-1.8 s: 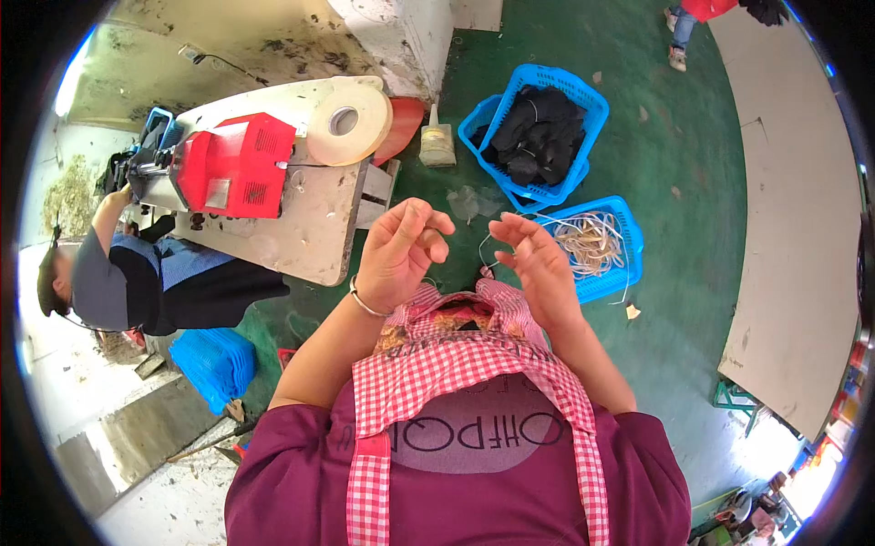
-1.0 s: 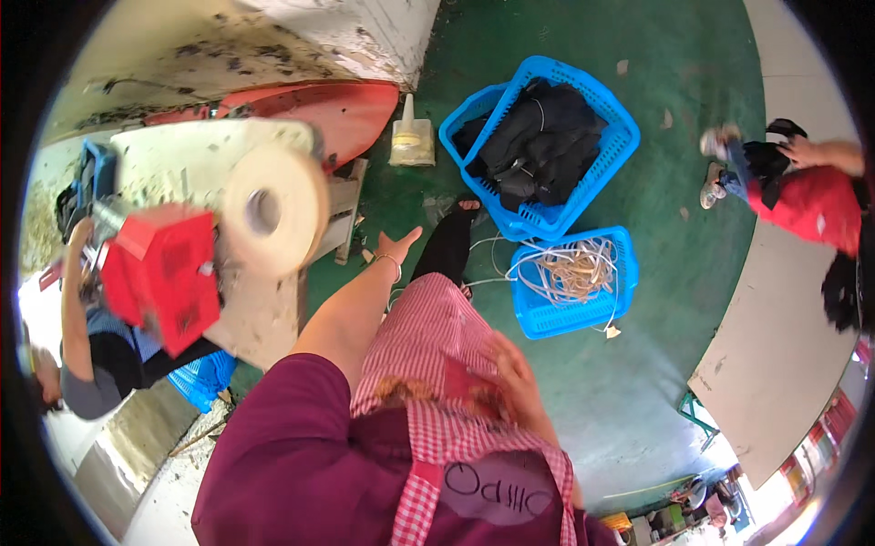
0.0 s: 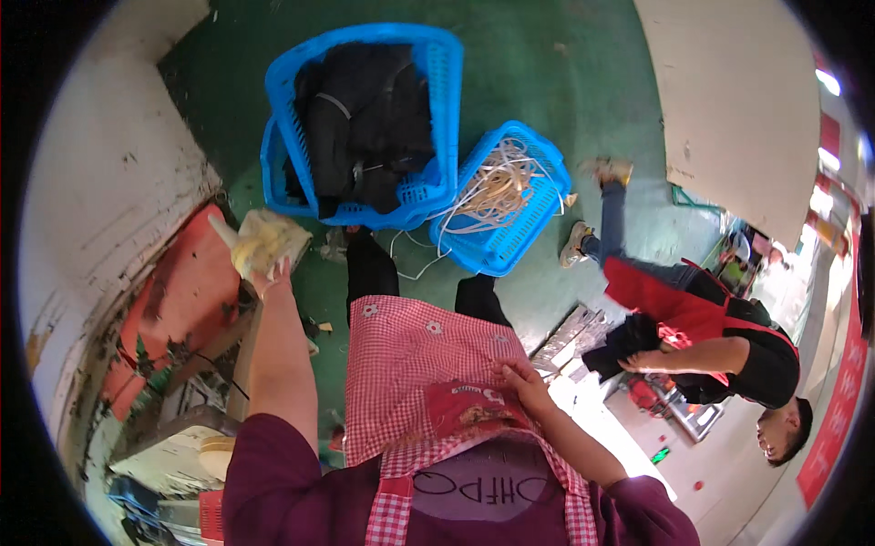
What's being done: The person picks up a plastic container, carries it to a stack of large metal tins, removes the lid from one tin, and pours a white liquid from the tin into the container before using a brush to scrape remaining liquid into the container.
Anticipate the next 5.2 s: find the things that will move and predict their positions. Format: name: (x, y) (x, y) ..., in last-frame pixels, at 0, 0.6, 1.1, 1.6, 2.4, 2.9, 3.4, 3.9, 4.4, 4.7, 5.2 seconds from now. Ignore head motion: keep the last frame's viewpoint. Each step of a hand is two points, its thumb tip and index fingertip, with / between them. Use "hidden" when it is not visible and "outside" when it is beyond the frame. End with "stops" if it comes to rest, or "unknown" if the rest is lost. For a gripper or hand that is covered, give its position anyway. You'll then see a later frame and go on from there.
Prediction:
translucent plastic glue container: (272, 244) (288, 236) (718, 200) (799, 200) (811, 147) (804, 144) (804, 162) (785, 213) (640, 365) (589, 380) (545, 403)
cream spout cap: (235, 246) (306, 168) (695, 179) (796, 216) (804, 154) (816, 158) (814, 183) (814, 183) hidden hidden hidden
small brush with clear handle: hidden hidden hidden hidden (817, 158) (817, 156) (806, 173) (773, 192) (678, 238) (567, 332) (499, 447)
left hand: (244, 269)/(250, 261) (247, 260)/(246, 226) (735, 193)/(728, 178) (804, 193)/(800, 187) (824, 153)/(819, 146) (831, 151)/(827, 143) (824, 172)/(820, 160) (787, 229)/(784, 217) (628, 362)/(614, 367) (589, 367)/(583, 367) (578, 375)/(574, 367)
right hand: (505, 369)/(497, 362) (567, 293)/(563, 274) (743, 242)/(772, 224) (779, 212)/(781, 210) (794, 159)/(801, 152) (806, 160)/(813, 160) (808, 158)/(821, 161) (772, 197)/(777, 186) (682, 240)/(674, 237) (579, 323)/(577, 319) (505, 446)/(504, 441)

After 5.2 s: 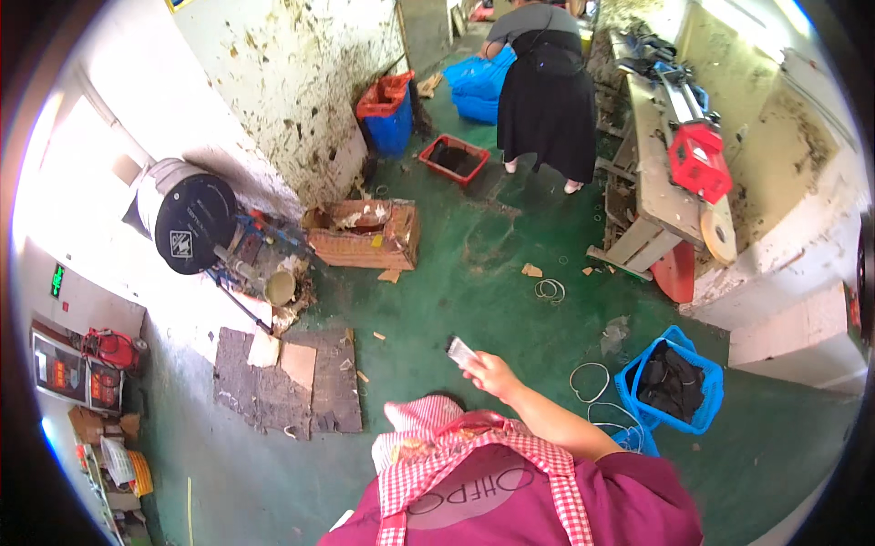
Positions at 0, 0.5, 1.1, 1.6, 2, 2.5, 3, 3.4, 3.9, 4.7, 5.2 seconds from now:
translucent plastic glue container: (358, 418) (357, 355) (346, 120) (365, 84) (383, 59) (430, 45) (477, 31) (509, 23) (514, 24) (538, 15) (530, 19)
small brush with clear handle: (462, 354) (516, 215) (466, 94) (476, 52) (463, 44) (504, 22) (554, 9) (601, 2) (639, 3) outside (616, 8)
left hand: (325, 469)/(329, 467) (331, 352)/(339, 352) (310, 114)/(314, 115) (345, 78)/(345, 81) (365, 52)/(366, 55) (416, 36)/(419, 40) (471, 22)/(472, 26) (498, 14)/(500, 18) (504, 13)/(506, 18) (527, 5)/(529, 9) (526, 12)/(525, 15)
right hand: (465, 363)/(461, 365) (522, 214)/(522, 226) (473, 92)/(474, 96) (465, 57)/(473, 58) (458, 44)/(461, 46) (503, 23)/(503, 25) (554, 8)/(553, 10) (599, 2)/(600, 3) (634, 5)/(642, 4) (615, 1)/(616, 2) (616, 9)/(614, 10)

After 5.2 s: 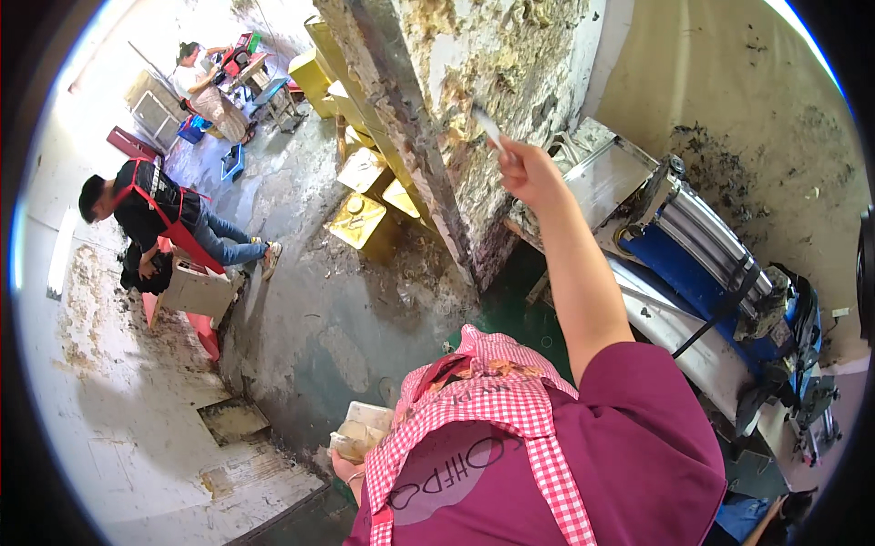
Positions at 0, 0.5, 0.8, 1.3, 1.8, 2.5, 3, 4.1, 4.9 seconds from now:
translucent plastic glue container: (362, 431) (360, 440) (360, 427) (366, 434) (366, 430) (354, 375) (315, 332) (308, 166) (280, 134)
small brush with clear handle: (488, 127) (482, 147) (493, 122) (525, 159) (551, 222) hidden hidden hidden hidden
left hand: (338, 440)/(340, 436) (327, 457)/(336, 445) (324, 445)/(333, 431) (328, 449)/(337, 435) (324, 447)/(336, 436) (306, 397)/(307, 388) (274, 316)/(278, 300) (103, 181)/(115, 171) (128, 136)/(132, 122)
right hand: (504, 140)/(496, 145) (495, 171)/(480, 152) (505, 152)/(501, 140) (545, 168)/(537, 169) (561, 228)/(555, 233) (435, 301)/(416, 283) (336, 321)/(322, 303) (316, 163)/(324, 151) (283, 132)/(290, 124)

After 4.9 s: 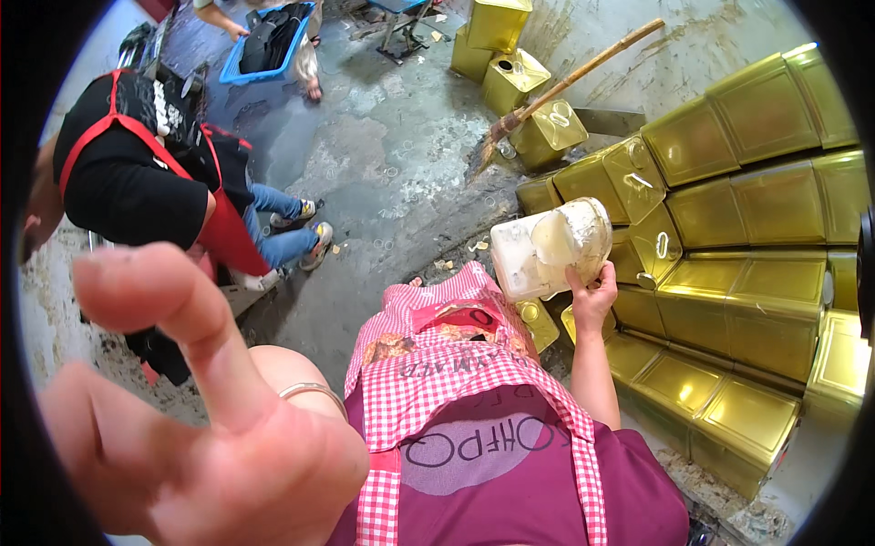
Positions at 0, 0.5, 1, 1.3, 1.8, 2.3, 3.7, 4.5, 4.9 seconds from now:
translucent plastic glue container: (550, 250) (547, 168) (583, 101) (581, 105) (524, 102) (535, 109) (478, 118) (417, 172) (460, 242)
large gold metal tin with handle: (622, 182) (622, 182) (622, 182) (622, 182) (622, 182) (622, 182) (586, 250) (568, 283) (577, 285)
round gold tin lid: (636, 152) (636, 152) (636, 152) (636, 152) (630, 171) (665, 244) stops
right hand: (568, 268)/(585, 261) (566, 185)/(587, 179) (596, 119)/(603, 125) (602, 124)/(610, 129) (622, 174)/(641, 170) (654, 240)/(667, 250) (622, 279)/(611, 285) (607, 302)/(598, 314) (604, 295)/(593, 307)

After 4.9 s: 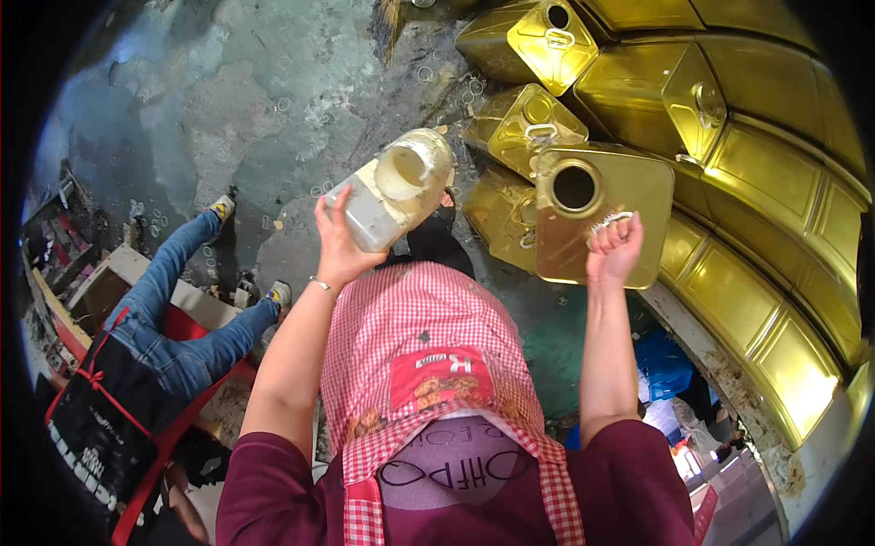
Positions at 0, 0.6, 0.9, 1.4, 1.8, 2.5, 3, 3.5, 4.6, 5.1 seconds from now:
translucent plastic glue container: (392, 190) (424, 192) stops
large gold metal tin with handle: (602, 217) (476, 221) (443, 225) (443, 229) (441, 228) (437, 226) (440, 228) (438, 229) hidden (445, 231)
left hand: (380, 251)/(347, 186) (418, 234)/(396, 191) (423, 226)/(395, 193) (423, 226)/(394, 195) (422, 224)/(394, 192) (418, 217)/(398, 187) stops
right hand: (640, 214)/(627, 238) (521, 221)/(510, 242) (482, 222)/(474, 242) (485, 230)/(479, 250) (481, 235)/(474, 255) (468, 240)/(466, 259) stops

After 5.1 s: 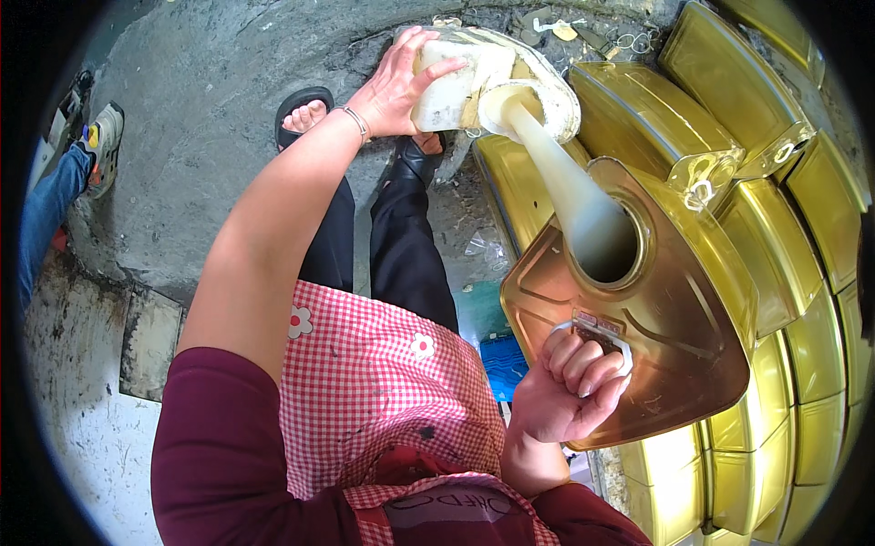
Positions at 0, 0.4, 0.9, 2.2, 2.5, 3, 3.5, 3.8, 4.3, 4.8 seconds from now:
translucent plastic glue container: (494, 85) (497, 86) (518, 92) (702, 449) (706, 444) (698, 429) (704, 432) (702, 433) (705, 433) (703, 425)
large gold metal tin with handle: (628, 304) (646, 333) (679, 352) (726, 332) stops
right hand: (631, 374)/(589, 389) (666, 409)/(625, 426) (693, 423)/(660, 441) (675, 427)/(679, 402) (684, 443)/(685, 425) (682, 439)/(677, 420) (691, 440)/(686, 423) (687, 440)/(682, 426) (690, 439)/(694, 423) (692, 429)/(700, 411)

